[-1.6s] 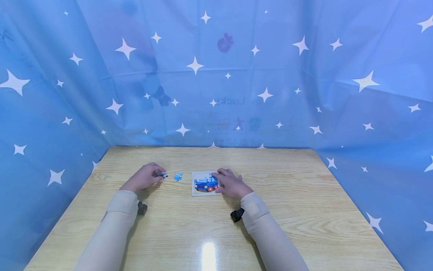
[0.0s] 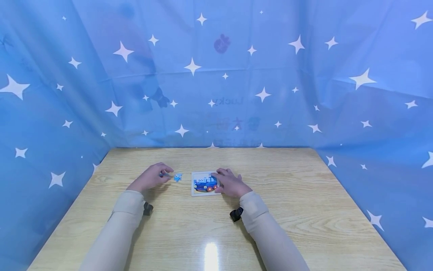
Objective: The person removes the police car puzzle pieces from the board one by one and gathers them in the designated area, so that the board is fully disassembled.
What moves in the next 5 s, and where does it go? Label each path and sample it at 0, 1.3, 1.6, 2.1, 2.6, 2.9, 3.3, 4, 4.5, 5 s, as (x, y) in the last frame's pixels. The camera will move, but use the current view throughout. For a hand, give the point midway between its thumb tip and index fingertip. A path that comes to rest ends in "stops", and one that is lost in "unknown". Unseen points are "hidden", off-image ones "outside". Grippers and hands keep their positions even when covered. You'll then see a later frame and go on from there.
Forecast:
left hand: (176, 176) (184, 174) (186, 174) (191, 175) (194, 175) (195, 174) (197, 175) (203, 176) (207, 177) (211, 178)

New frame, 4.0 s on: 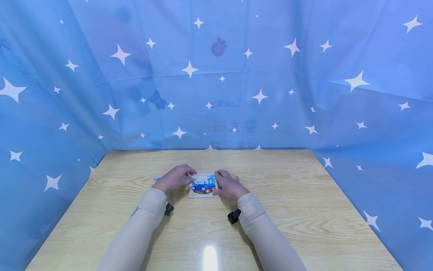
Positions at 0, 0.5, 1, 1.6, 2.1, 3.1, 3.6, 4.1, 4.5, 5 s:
left hand: (200, 178) (204, 178) (209, 179) (213, 181) (213, 180) (215, 177) stops

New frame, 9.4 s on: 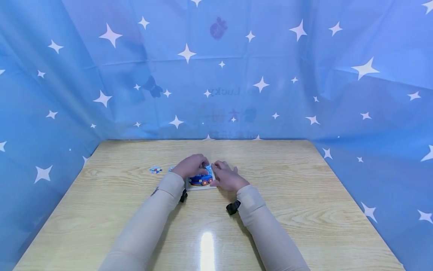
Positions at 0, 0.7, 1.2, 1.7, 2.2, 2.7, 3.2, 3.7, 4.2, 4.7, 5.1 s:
light blue corner puzzle piece: (208, 169) (208, 168) (208, 169) (207, 168) (205, 167) (202, 168) (197, 167) (191, 165) (185, 166) (178, 166) (175, 166)
left hand: (214, 169) (213, 169) (212, 169) (211, 168) (210, 167) (206, 168) (201, 167) (196, 166) (190, 166) (183, 166) (179, 165)

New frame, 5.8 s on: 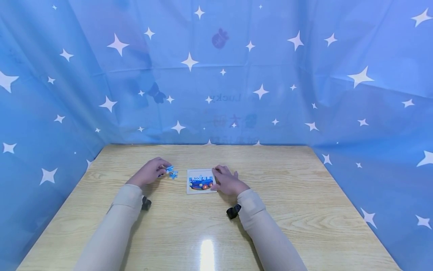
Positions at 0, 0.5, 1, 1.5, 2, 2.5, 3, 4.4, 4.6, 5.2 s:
light blue corner puzzle piece: (170, 169) (164, 169) (159, 169) (154, 171) (149, 171) (145, 172) (144, 173) hidden (144, 173) (144, 173)
left hand: (173, 169) (167, 169) (163, 169) (157, 169) (152, 171) (149, 171) (148, 171) (179, 170) (188, 171) (207, 174)

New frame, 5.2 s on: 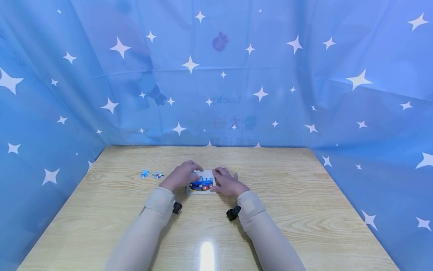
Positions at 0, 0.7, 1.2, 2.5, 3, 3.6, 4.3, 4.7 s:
left hand: (207, 175) (199, 182) stops

